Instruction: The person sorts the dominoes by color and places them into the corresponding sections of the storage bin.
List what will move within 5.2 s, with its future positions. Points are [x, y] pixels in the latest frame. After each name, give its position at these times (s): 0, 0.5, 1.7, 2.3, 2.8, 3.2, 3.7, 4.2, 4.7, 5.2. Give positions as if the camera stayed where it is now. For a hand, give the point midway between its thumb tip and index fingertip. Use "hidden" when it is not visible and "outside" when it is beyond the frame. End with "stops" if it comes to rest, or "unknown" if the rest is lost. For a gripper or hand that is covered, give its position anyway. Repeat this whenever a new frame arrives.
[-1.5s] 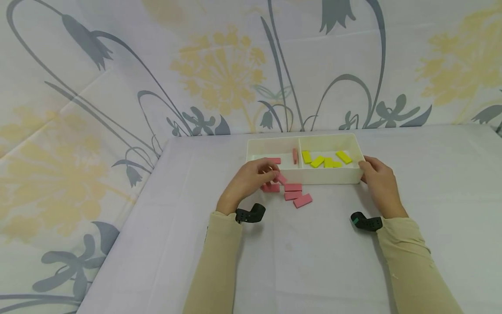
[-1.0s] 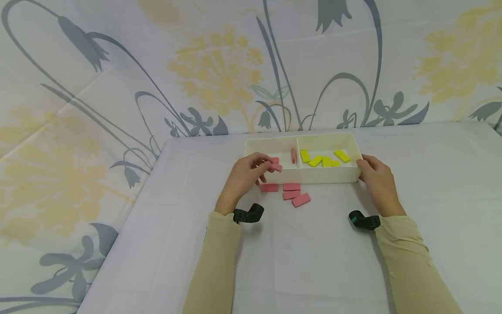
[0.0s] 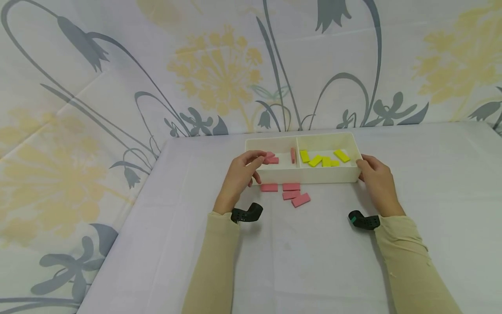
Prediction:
pink domino: [268, 155] [263, 153] [257, 163] stops
left hand: [268, 156] [264, 154] [263, 152] [267, 159] [277, 167] [283, 174] [289, 180] [294, 188] [301, 197] [303, 201]

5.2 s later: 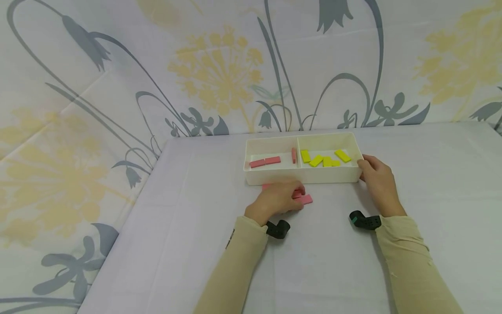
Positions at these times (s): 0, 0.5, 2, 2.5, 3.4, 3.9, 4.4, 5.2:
pink domino: [304, 200] [304, 201] [303, 205] [302, 205] [301, 201] [288, 194] [285, 193] [284, 189]
left hand: [304, 201] [304, 201] [298, 210] [297, 209] [299, 208] [288, 203] [289, 197] [287, 192]

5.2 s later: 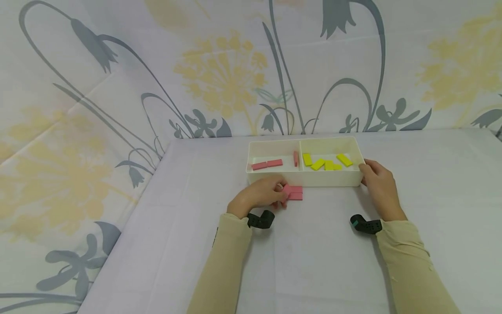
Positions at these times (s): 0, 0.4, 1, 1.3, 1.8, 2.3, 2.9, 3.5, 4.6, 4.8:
pink domino: [286, 191] [286, 190] [282, 172] [278, 167] [275, 165] [275, 165] [274, 164] [272, 157] hidden hidden
left hand: [289, 194] [287, 192] [287, 174] [283, 167] [279, 163] stops

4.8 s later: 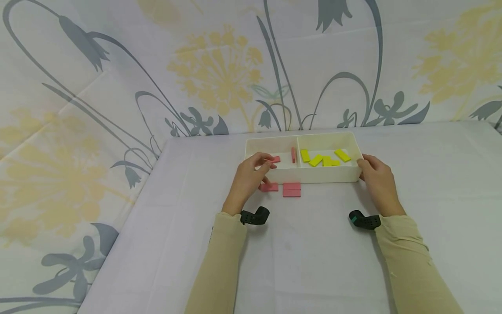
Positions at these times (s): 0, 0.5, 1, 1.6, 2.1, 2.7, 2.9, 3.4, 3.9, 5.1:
left hand: [275, 161] [274, 160] [280, 163] [286, 175] [290, 182] [291, 187] [291, 189] [294, 194] [291, 198] [287, 197]

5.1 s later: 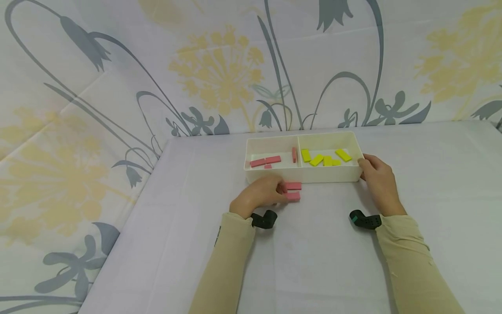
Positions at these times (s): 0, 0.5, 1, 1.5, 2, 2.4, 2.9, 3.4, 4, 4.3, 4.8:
pink domino: [292, 197] [290, 198] [290, 197] [288, 197] [289, 194] [289, 189] [291, 184] [292, 178] [289, 168] [288, 166] [286, 163]
left hand: [287, 197] [287, 196] [288, 192] [288, 191] [288, 189] [288, 187] [290, 183] [290, 176] [285, 168] [284, 167] [283, 165]

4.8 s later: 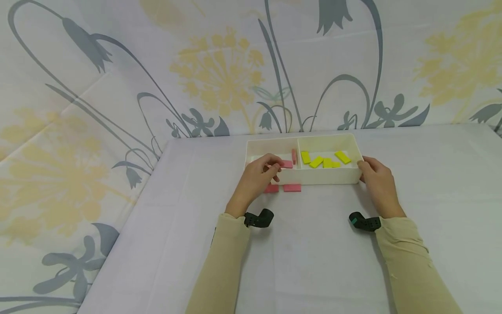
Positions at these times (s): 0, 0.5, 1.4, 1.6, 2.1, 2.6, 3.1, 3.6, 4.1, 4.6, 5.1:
pink domino: [285, 164] [283, 158] [281, 156] [277, 158] stops
left hand: [283, 166] [281, 163] [279, 160] [279, 160] [278, 161] [280, 161] [282, 167] [283, 179] [277, 186] [276, 187] [274, 196]

